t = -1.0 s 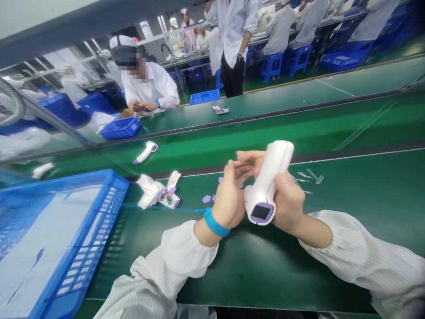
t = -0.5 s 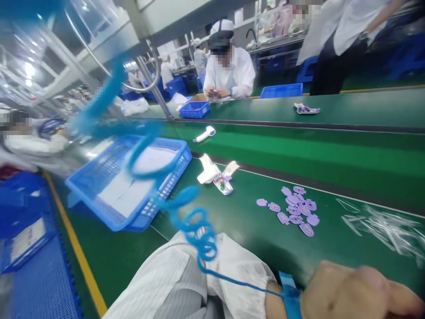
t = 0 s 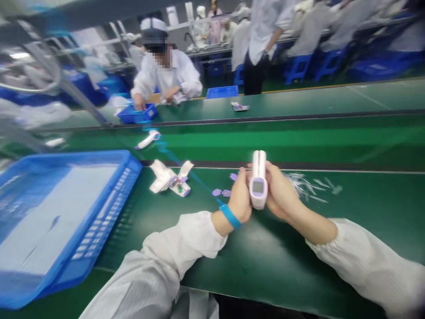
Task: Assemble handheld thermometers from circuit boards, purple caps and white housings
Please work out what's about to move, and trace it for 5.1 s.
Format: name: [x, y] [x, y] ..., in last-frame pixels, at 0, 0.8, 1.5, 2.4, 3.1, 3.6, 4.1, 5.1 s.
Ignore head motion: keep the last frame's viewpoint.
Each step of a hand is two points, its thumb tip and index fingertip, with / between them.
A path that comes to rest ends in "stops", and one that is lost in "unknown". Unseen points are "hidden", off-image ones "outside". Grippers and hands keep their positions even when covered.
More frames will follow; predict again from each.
white handheld thermometer: [259, 180] [225, 157] [235, 175] [249, 188] [251, 183] [255, 183] [266, 171] [264, 181]
purple end cap: hidden hidden [254, 174] [270, 168] [269, 172] [267, 179] [287, 164] hidden
left hand: [246, 163]/[258, 175] [239, 149]/[230, 152] [252, 174]/[238, 165] [261, 188]/[252, 173] [264, 186]/[257, 177] [266, 188]/[258, 183] [268, 190]/[264, 169] [258, 166]/[259, 168]

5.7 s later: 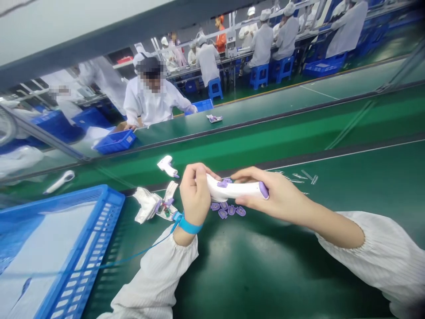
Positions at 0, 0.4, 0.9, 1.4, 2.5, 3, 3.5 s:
white handheld thermometer: [234, 190] [240, 179] [240, 178] [221, 229] hidden [245, 256] [233, 228]
purple end cap: [264, 190] [279, 175] [276, 175] [229, 272] hidden [245, 268] [230, 262]
left hand: [203, 164]/[209, 172] [230, 188]/[224, 170] [229, 184]/[227, 173] [188, 161]/[212, 187] unknown
right hand: [237, 198]/[232, 178] [247, 185]/[244, 176] [244, 181]/[242, 175] [266, 181]/[229, 183] unknown

